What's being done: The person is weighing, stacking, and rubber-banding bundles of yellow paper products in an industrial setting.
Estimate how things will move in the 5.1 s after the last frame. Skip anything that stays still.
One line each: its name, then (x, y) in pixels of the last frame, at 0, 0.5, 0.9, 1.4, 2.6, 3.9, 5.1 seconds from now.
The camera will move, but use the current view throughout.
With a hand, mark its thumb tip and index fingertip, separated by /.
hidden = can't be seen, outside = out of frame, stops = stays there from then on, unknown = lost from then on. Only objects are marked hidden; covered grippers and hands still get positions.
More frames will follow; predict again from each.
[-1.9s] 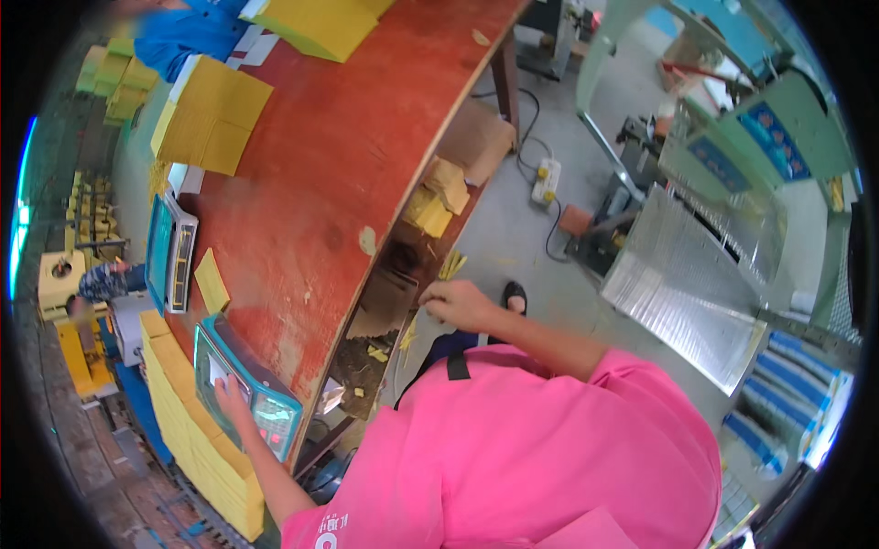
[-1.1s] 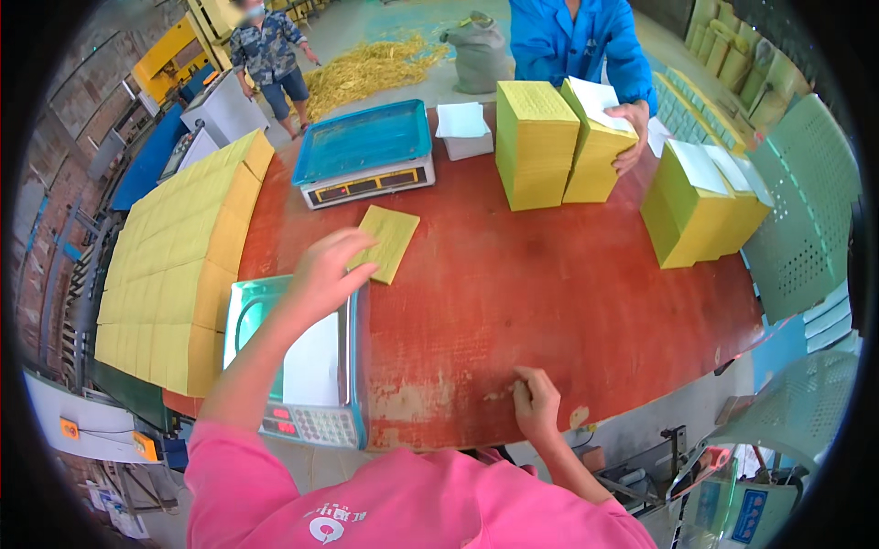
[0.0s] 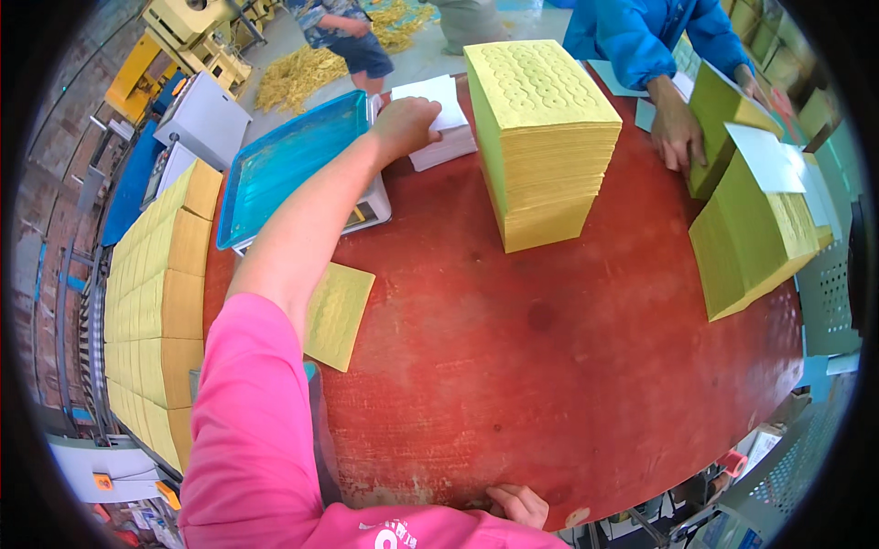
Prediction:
bunch of white paper sheets: (431, 104) (433, 98) (427, 180) (470, 490) (268, 446) (261, 444) (261, 444)
white cover sheet: hidden hidden hidden hidden (203, 444) (194, 451) (554, 63)
white cover sheet: hidden hidden hidden hidden hidden (277, 431) (551, 423)
left hand: (437, 135)/(429, 120) (434, 127)/(431, 122) (410, 214)/(410, 206) (465, 524)/(467, 516) (202, 472)/(202, 465) (191, 473)/(196, 477) (540, 101)/(535, 101)
right hand: (493, 499)/(491, 490) (491, 498)/(492, 487) (502, 496)/(496, 491) (515, 475)/(491, 466) (285, 456)/(295, 432) (316, 447)/(318, 444) (584, 431)/(589, 437)

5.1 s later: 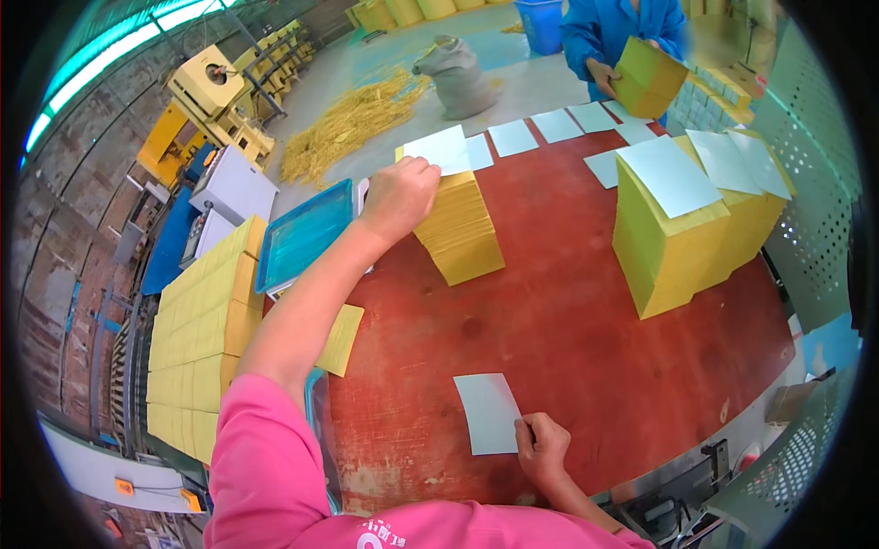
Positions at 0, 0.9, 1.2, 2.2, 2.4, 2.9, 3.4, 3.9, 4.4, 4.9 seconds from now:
stack of yellow paper: (456, 222) (456, 222) (462, 237) (507, 501) (503, 489) outside outside outside outside outside
white cover sheet: (439, 151) (439, 167) (459, 179) (464, 548) (464, 521) outside outside outside hidden hidden
white cover sheet: (489, 413) (575, 243) (488, 159) (549, 542) (518, 522) outside hidden outside outside hidden
left hand: (434, 179)/(431, 180) (443, 111)/(431, 105) (459, 160)/(450, 147) (487, 531)/(529, 511) (483, 514)/(525, 499) outside/(618, 531) outside outside outside outside
right hand: (522, 422)/(526, 427) (555, 250)/(546, 252) (492, 189)/(483, 188) (537, 530)/(528, 529) (508, 520)/(507, 522) outside unknown

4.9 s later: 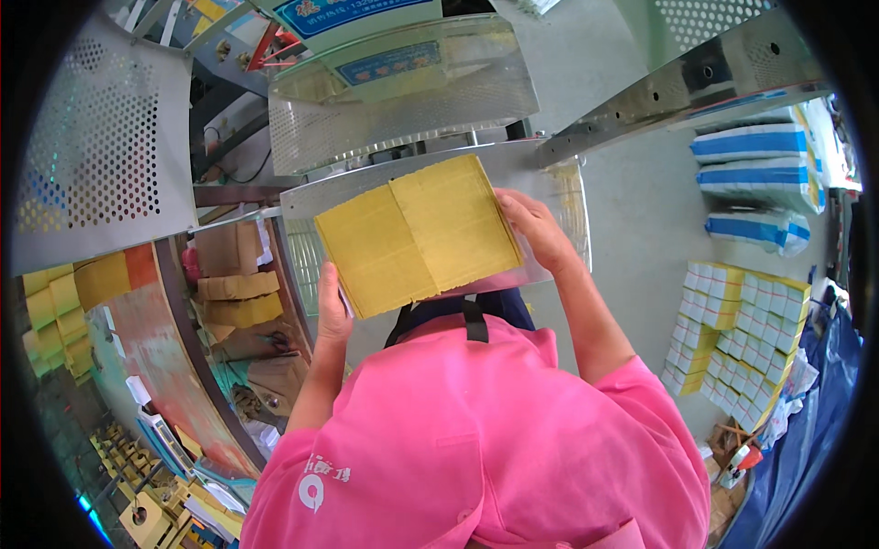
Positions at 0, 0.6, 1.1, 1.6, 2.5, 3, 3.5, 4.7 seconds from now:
stack of yellow paper: (418, 235) (419, 225) (470, 166) (464, 161) (472, 162) (456, 206) (455, 204) (455, 138)
white cover sheet: hidden hidden (564, 135) (578, 164) hidden hidden hidden hidden
left hand: (325, 265)/(350, 246) (339, 232)/(361, 226) (394, 213)/(398, 194) (394, 197)/(402, 174) (394, 197)/(401, 177) (359, 195)/(387, 200) (352, 208)/(380, 214) (381, 138)/(389, 121)
right hand: (504, 199)/(489, 197) (496, 207)/(480, 190) (563, 189)/(556, 163) (487, 190)/(490, 127) (550, 200)/(552, 170) (525, 190)/(533, 191) (550, 181)/(535, 177) (525, 119)/(512, 100)

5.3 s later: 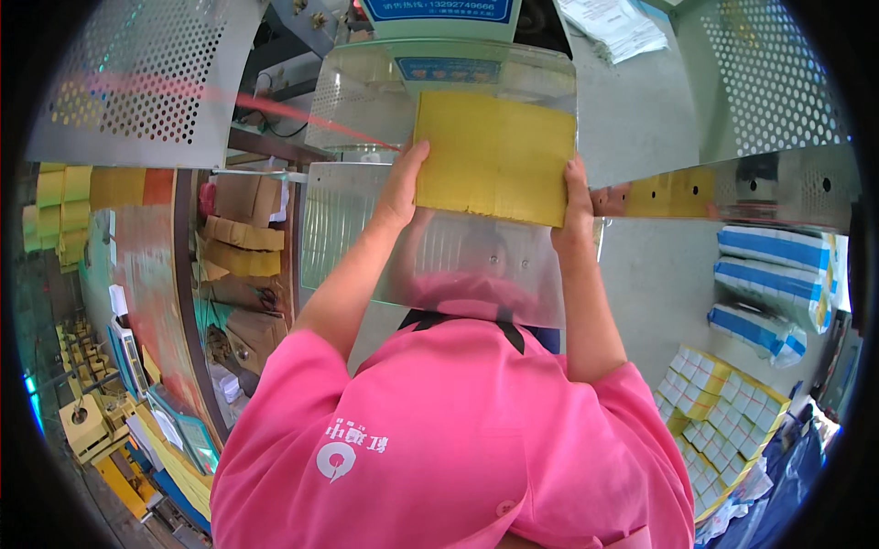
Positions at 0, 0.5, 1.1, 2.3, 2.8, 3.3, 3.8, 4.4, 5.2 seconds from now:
stack of yellow paper: (492, 159) (501, 162) (500, 158) (437, 246) (425, 251) (419, 255) (421, 261) (437, 233) (439, 291)
left hand: (426, 141)/(438, 127) (441, 147)/(455, 143) (433, 142)/(447, 140) (361, 234)/(377, 231) (347, 248)/(363, 247) (346, 247)/(349, 233) (342, 207)/(365, 211) (343, 215)/(363, 199) (443, 279)/(458, 260)
right hand: (571, 163)/(562, 145) (571, 169)/(555, 162) (563, 169)/(551, 161) (528, 262)/(530, 251) (509, 250)/(507, 243) (502, 254)/(502, 249) (505, 271)/(506, 264) (541, 265)/(537, 226) (513, 281)/(512, 256)

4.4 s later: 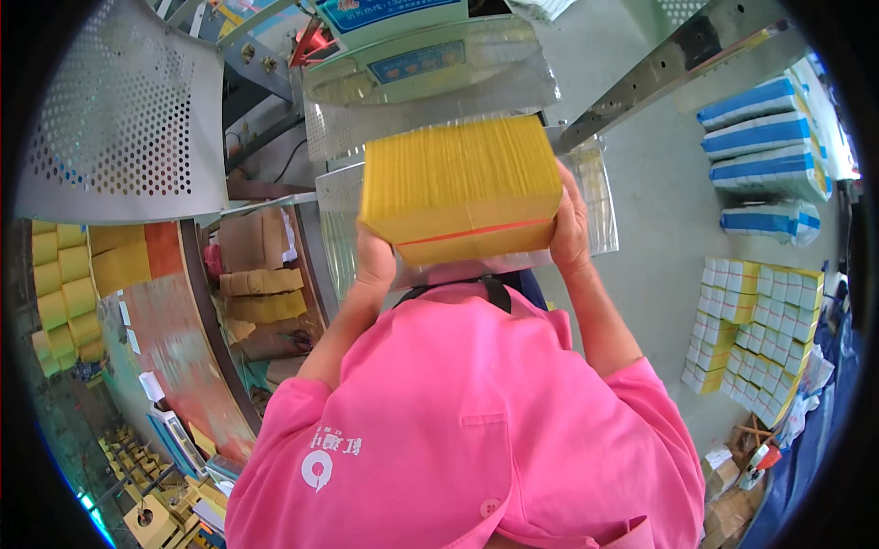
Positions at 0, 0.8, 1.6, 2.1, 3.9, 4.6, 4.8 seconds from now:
stack of yellow paper: (461, 188) (479, 245) (699, 375) (742, 369) (735, 338) hidden hidden
white cover sheet: hidden (526, 235) (701, 364) (732, 394) hidden hidden hidden
left hand: (364, 209)/(377, 191) (476, 241)/(483, 221) (714, 338)/(708, 338) (750, 332)/(742, 339) (690, 326)/(684, 314) (640, 463)/(637, 461) (652, 447)/(649, 445)
right hand: (563, 186)/(547, 156) (540, 221)/(531, 200) (686, 393)/(681, 384) (739, 389)/(735, 384) (730, 357)/(733, 353) (706, 360)/(703, 357) (700, 341)/(696, 336)

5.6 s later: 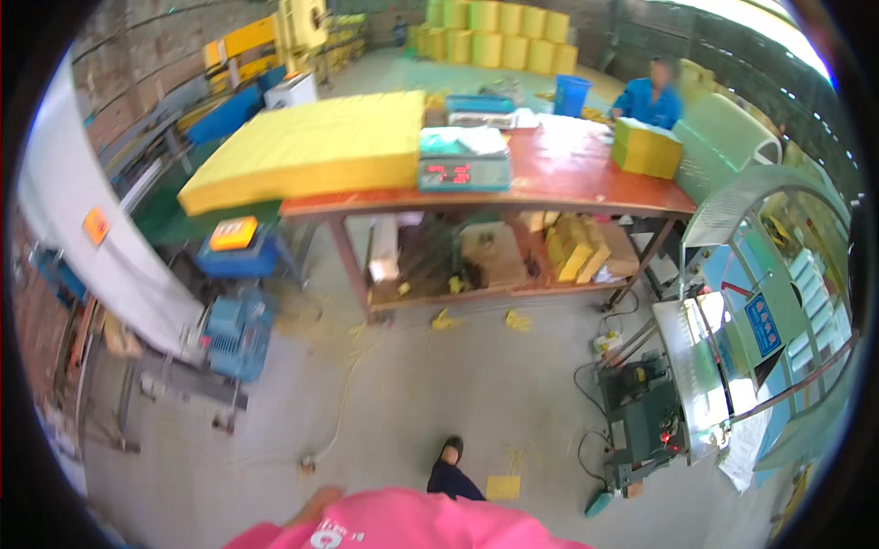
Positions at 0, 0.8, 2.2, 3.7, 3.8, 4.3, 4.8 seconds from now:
bunch of white paper sheets: (481, 140) (481, 140) (481, 140) (504, 147) (505, 145) (509, 156) (550, 161)
teal digital scale with keypad: (464, 159) (464, 159) (491, 168) (505, 150) stops
left hand: (348, 488)/(347, 484) (391, 202)/(394, 205) (457, 197)/(453, 201) (513, 161)/(512, 151) (512, 157)/(510, 144) (505, 157)/(494, 148) (517, 144)/(509, 136)
right hand: (511, 499)/(508, 500) (502, 283)/(496, 283) (556, 179)/(545, 186) (580, 202)/(573, 203) (578, 205)/(572, 205) (550, 150)/(543, 158) (561, 155)/(558, 157)

